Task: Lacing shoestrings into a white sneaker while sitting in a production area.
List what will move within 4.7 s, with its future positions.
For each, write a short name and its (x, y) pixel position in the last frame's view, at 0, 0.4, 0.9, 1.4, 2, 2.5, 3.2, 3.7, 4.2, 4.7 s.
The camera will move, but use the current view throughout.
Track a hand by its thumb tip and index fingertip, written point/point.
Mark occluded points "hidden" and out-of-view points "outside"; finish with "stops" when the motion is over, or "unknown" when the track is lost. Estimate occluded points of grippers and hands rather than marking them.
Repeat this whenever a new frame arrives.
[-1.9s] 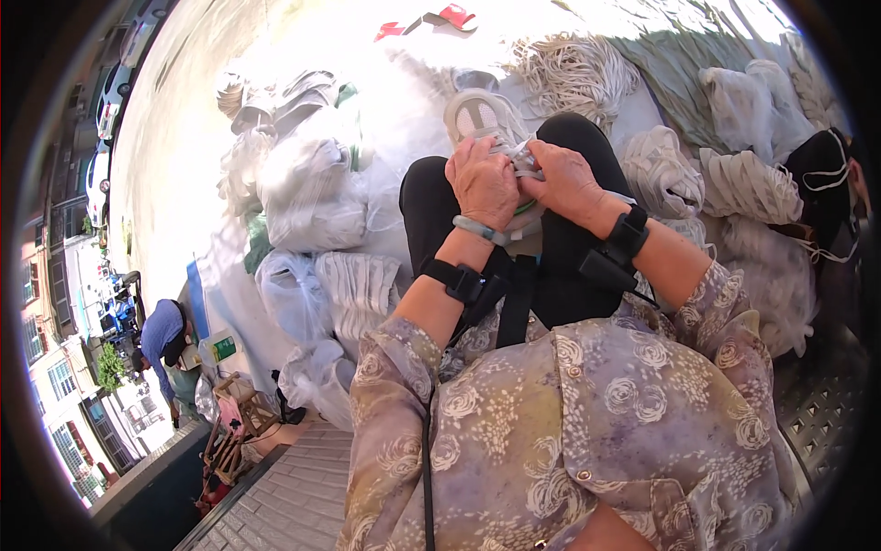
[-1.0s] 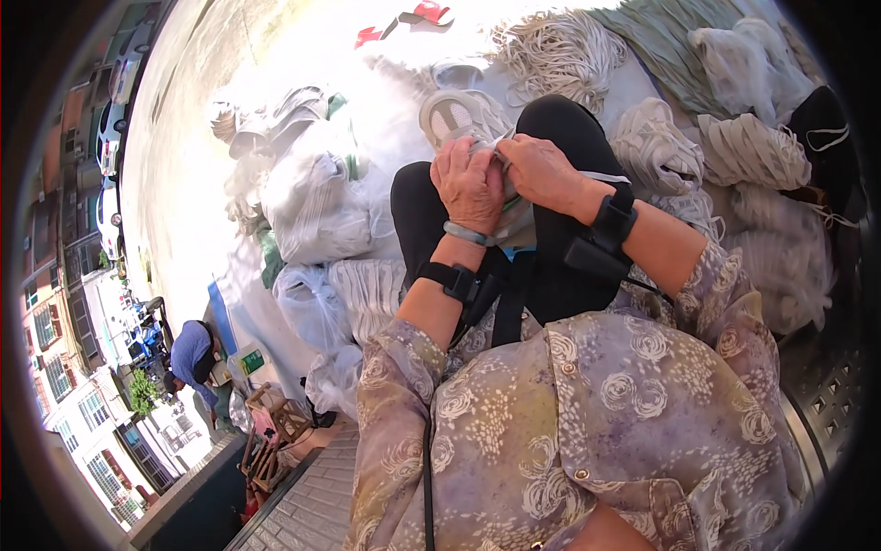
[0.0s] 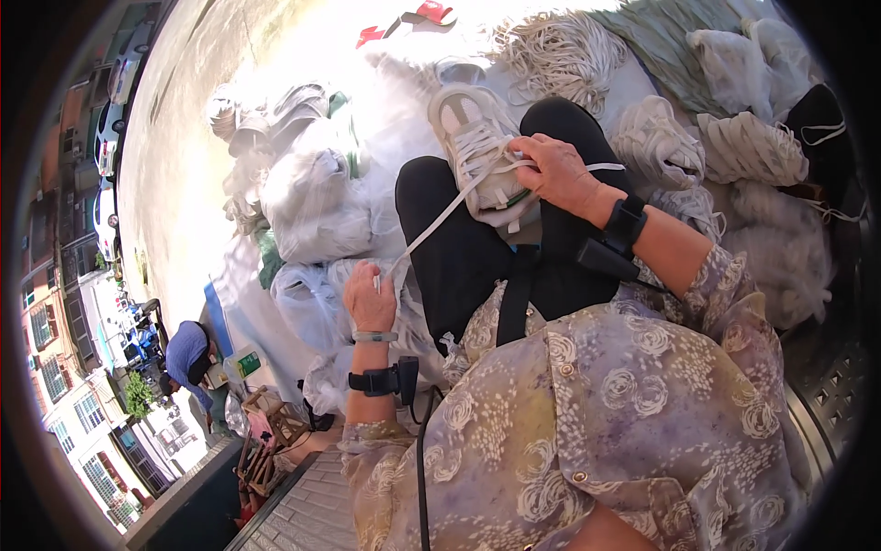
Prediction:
white flat shoelace: (482, 163) (487, 160) (488, 165) (489, 163) (492, 161) (486, 146) stops
left hand: (388, 279)/(378, 270) (467, 211)/(463, 206) (438, 246)/(439, 240) (368, 272)/(369, 265) (427, 257)/(433, 271) (432, 156)/(442, 167) (455, 176)/(462, 179) (456, 176)/(454, 178) (456, 167)/(456, 169) (467, 164)/(464, 167)
right hand: (526, 170)/(515, 150) (526, 168)/(522, 139) (534, 170)/(525, 150) (692, 134)/(683, 126) (623, 192)/(630, 208) (516, 134)/(514, 139) (527, 135)/(525, 139) (516, 150)/(521, 143) (521, 174)/(522, 148) (531, 165)/(525, 141)

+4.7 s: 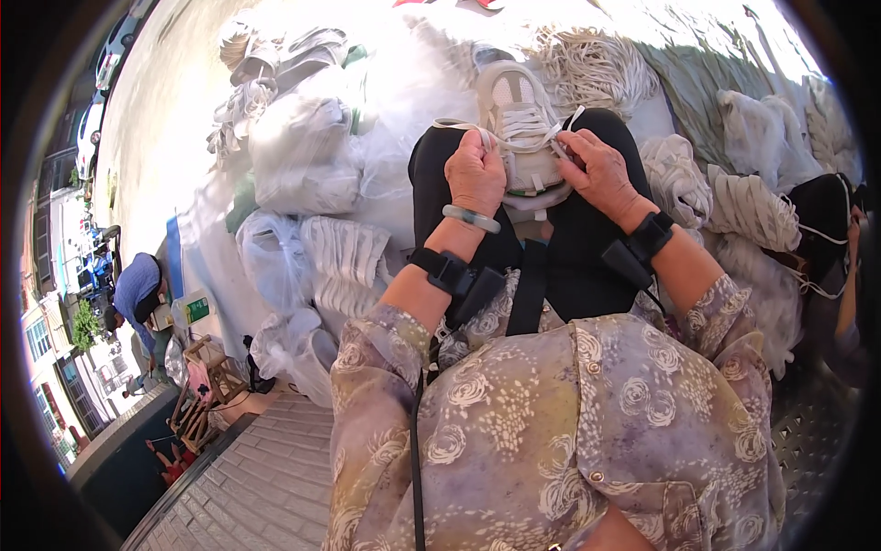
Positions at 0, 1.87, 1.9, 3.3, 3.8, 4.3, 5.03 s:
white laced sneaker upper: (524, 138) (522, 139) (522, 139) (520, 127) (509, 120) (516, 140) (520, 141)
left hand: (493, 145)/(490, 146) (484, 159)/(476, 142) (478, 156)/(472, 138) (526, 165)/(525, 156) (532, 154)/(530, 148) (359, 234)/(356, 230) (480, 180)/(474, 173)
right hand: (561, 163)/(560, 138) (659, 221)/(659, 215) (651, 212)/(652, 205) (554, 172)/(561, 158) (549, 161)/(545, 147) (554, 168)/(550, 149) (560, 132)/(560, 143)

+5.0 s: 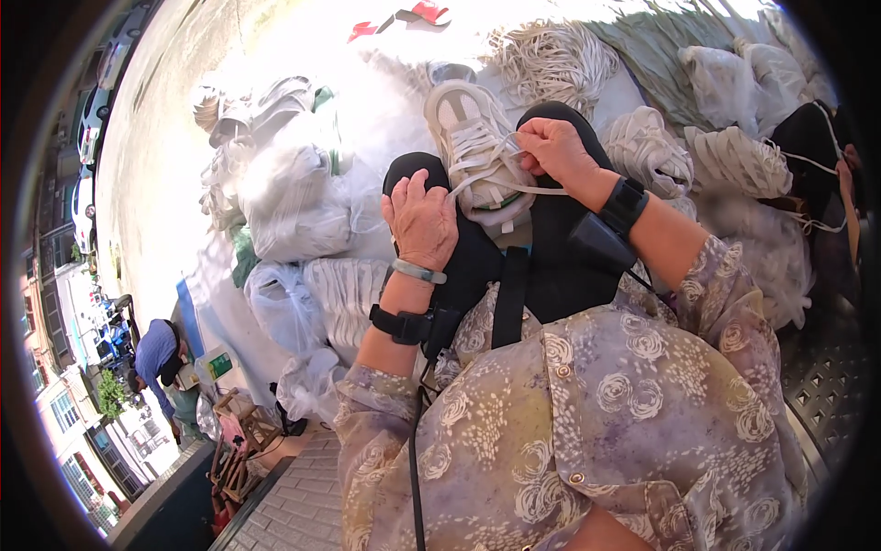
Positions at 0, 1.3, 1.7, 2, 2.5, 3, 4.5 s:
left hand: (448, 200)/(442, 195) (435, 227)/(425, 239) (400, 243)/(396, 237) (381, 260)/(378, 256) (358, 225)/(363, 239) (452, 193)/(460, 199) (452, 165)/(439, 169)
right hand: (514, 136)/(518, 147) (552, 176)/(562, 172) (623, 146)/(615, 124) (649, 145)/(644, 135) (612, 112)/(617, 132) (525, 151)/(524, 157) (492, 187)/(486, 194)

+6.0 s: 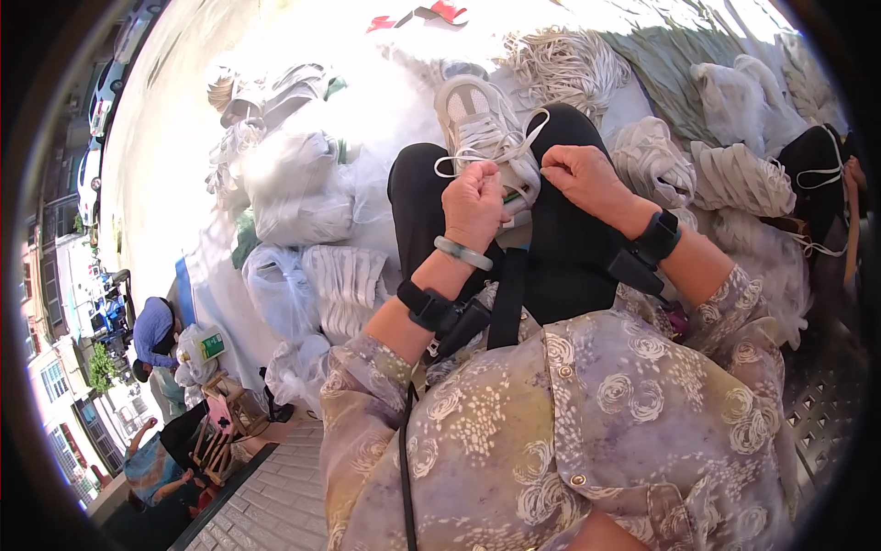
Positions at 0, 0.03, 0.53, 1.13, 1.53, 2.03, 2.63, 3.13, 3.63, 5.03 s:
white laced sneaker upper: (487, 145) (487, 144) (481, 138) (484, 151) (487, 150) (537, 116) (529, 99) (642, 117) (601, 102) (493, 134)
white flat shoelace: (493, 143) (492, 142) (484, 137) (489, 152) (489, 155) (572, 140) (552, 104) (686, 130) (645, 109) (503, 121)
stack of unlaced white sneaker uppers: hidden hidden hidden hidden hidden (472, 144) (479, 164) (493, 145) (508, 150) (433, 46)
left hand: (488, 169)/(489, 167) (492, 169)/(495, 166) (503, 165)/(509, 168) (436, 240)/(437, 249) (399, 222)/(406, 221) (430, 191)/(438, 188) (462, 162)/(447, 153) (462, 167)/(453, 168) (461, 155)/(449, 154) (351, 54)/(367, 66)
right hand: (548, 168)/(551, 170) (543, 167)/(546, 170) (522, 179)/(529, 175) (521, 184)/(536, 173) (525, 180)/(537, 168) (593, 134)/(587, 147) (590, 123)/(578, 135) (677, 140)/(665, 152) (637, 130)/(625, 136) (548, 120)/(557, 126)

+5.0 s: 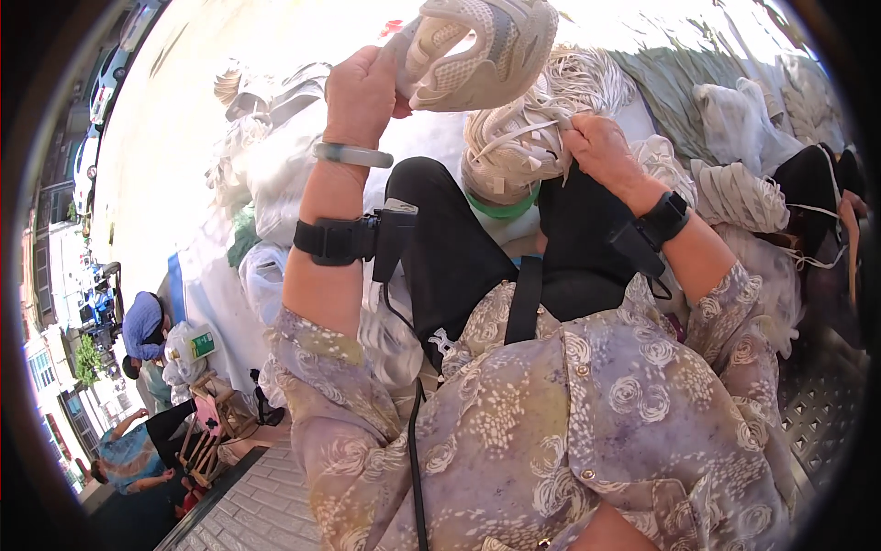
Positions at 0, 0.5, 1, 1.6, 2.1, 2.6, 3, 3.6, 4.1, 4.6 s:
white laced sneaker upper: (515, 143) (506, 183) hidden hidden hidden hidden hidden hidden hidden hidden
stack of unlaced white sneaker uppers: (476, 52) (501, 116) (517, 143) (509, 146) (503, 175) (502, 183) (497, 196) (502, 193) (501, 180) (502, 171)
white flat shoelace: hidden hidden hidden hidden hidden hidden hidden (594, 119) (594, 47) (748, 31)
left hand: (393, 50)/(406, 64) (436, 114)/(431, 124) (469, 131)/(464, 132) (482, 153)/(475, 153) (490, 216)/(479, 192) (494, 239)/(469, 210) (488, 267)/(465, 240) (497, 268)/(471, 241) (495, 233)/(471, 215) (501, 218)/(472, 193)
right hand: (570, 134)/(576, 140) (535, 155)/(537, 154) (573, 129)/(570, 131) (528, 169)/(540, 163) (535, 219)/(539, 197) (585, 114)/(586, 116) (602, 126)/(598, 127) (598, 127)/(595, 129) (605, 34)/(601, 45) unknown

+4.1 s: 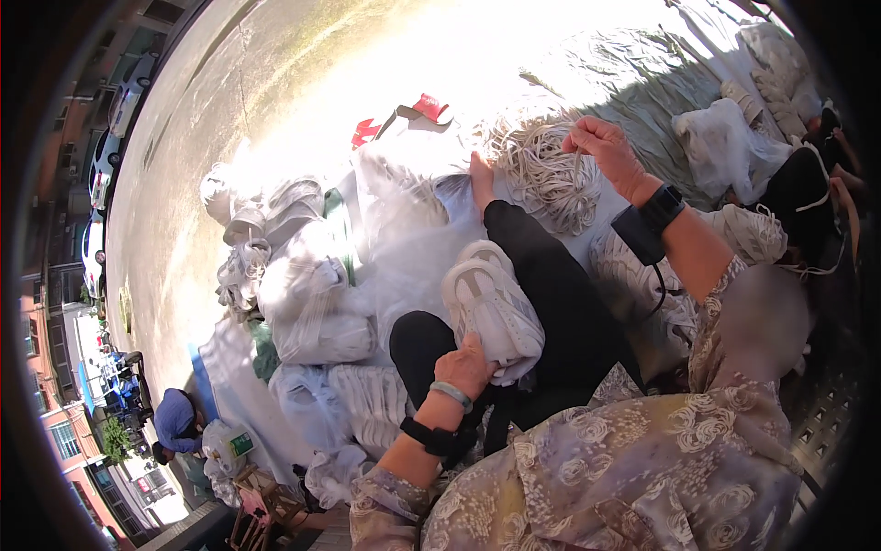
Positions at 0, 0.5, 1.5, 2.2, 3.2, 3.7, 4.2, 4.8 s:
white flat shoelace: (563, 149) (743, 131) (568, 296) (554, 340) (521, 324) (528, 330) (513, 341) (490, 301)
left hand: (495, 364)/(471, 350) (499, 348)/(468, 325) (496, 347)/(476, 329) (525, 358)/(520, 333) (488, 352)/(477, 352) (532, 352)/(525, 345) (515, 346)/(506, 343) (485, 316)/(473, 310)

